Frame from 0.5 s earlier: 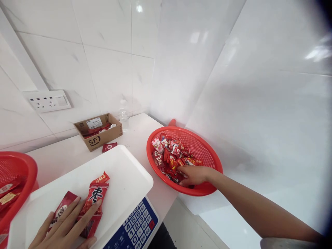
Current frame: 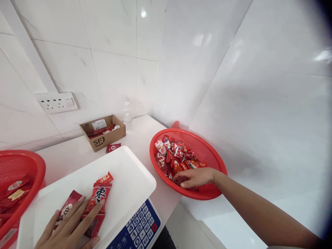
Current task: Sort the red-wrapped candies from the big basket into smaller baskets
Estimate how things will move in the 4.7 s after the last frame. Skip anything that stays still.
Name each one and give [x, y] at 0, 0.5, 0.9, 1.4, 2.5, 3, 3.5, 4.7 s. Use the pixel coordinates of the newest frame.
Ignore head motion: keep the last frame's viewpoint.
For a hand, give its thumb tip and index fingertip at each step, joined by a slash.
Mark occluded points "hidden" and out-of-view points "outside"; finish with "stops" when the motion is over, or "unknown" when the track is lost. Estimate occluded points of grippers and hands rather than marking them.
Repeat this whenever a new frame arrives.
maroon packet with white label: [68, 207] [68, 207] [68, 207] [68, 207] [68, 207] [68, 207] [68, 207] [82, 196]
red and black candy packet: [95, 225] [95, 225] [95, 225] [95, 225] [94, 234] [96, 230] [98, 228] hidden
pink and gold candy packet: hidden hidden [164, 161] [115, 197] [117, 205] [108, 210] [110, 205] [119, 205]
small orange-red candy: hidden hidden hidden hidden hidden hidden [114, 195] [142, 190]
right hand: [182, 186]/[173, 182] [177, 182]/[179, 189] [166, 159]/[162, 157] [111, 192]/[102, 186] [116, 192]/[112, 193] [113, 207]/[112, 218] [117, 191]/[112, 194] [145, 189]/[139, 186]

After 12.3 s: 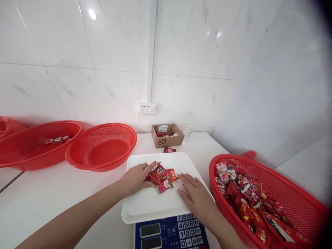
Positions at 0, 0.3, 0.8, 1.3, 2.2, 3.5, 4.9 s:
red and black candy packet: [151, 178] [148, 171] [125, 140] [123, 144] [119, 153] hidden hidden
small orange-red candy: hidden hidden hidden hidden hidden [186, 188] [162, 177]
left hand: [156, 184]/[157, 163] [158, 175]/[156, 160] [132, 140]/[130, 135] [144, 159]/[144, 147] [160, 170]/[164, 171] [121, 152]/[121, 144] unknown

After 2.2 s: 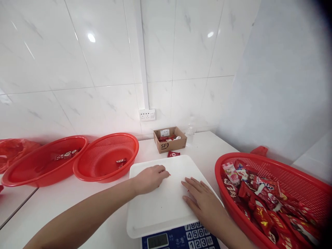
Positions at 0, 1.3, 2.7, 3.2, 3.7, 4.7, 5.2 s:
small orange-red candy: hidden [191, 194] [164, 183] stops
red packet with yellow lettering: hidden hidden hidden [249, 200] [201, 167] [179, 180] [183, 188]
left hand: [162, 176]/[167, 177] [123, 162]/[123, 154] unknown
right hand: [185, 195]/[181, 183] [190, 191]/[183, 184] [229, 189]/[225, 176] [245, 208]/[245, 201] [197, 174]/[194, 157] [179, 175]/[178, 170] [196, 190]/[191, 179]

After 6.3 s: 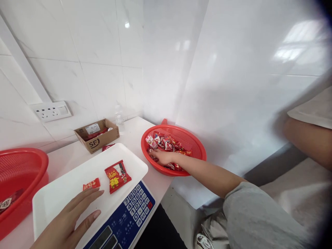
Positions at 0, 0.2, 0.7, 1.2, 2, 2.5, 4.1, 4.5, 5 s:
small dark red candy: hidden hidden hidden hidden [91, 194] [97, 200] hidden hidden [91, 210]
red and white candy packet: hidden hidden [157, 150] [138, 155] [138, 155] [136, 156] [123, 168] [126, 169] [126, 169]
left hand: [93, 212]/[100, 192] [95, 211]/[101, 193] [96, 209]/[101, 191] [111, 182]/[115, 169] [90, 195]/[94, 191] [89, 211]/[96, 212] [110, 197]/[110, 176] [108, 217]/[115, 193] unknown
right hand: [157, 165]/[147, 157] [156, 164]/[147, 158] [156, 154]/[152, 150] [131, 149]/[127, 144] [134, 149]/[129, 147] [135, 157]/[129, 158] [131, 185]/[120, 175] [138, 173]/[128, 163] unknown

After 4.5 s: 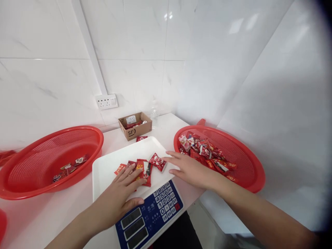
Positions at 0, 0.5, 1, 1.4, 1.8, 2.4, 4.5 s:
red plastic basket: [52, 160] [52, 160] [52, 160] [52, 160] [52, 160] [52, 160] outside
red packet with yellow lettering: [144, 172] [144, 172] [144, 172] [144, 172] [144, 172] [136, 169] [148, 167]
maroon picture candy packet: [131, 166] [129, 170] [129, 170] [129, 170] [129, 170] [132, 166] [138, 163]
small maroon candy packet: hidden hidden [196, 154] [151, 146] [140, 151] stops

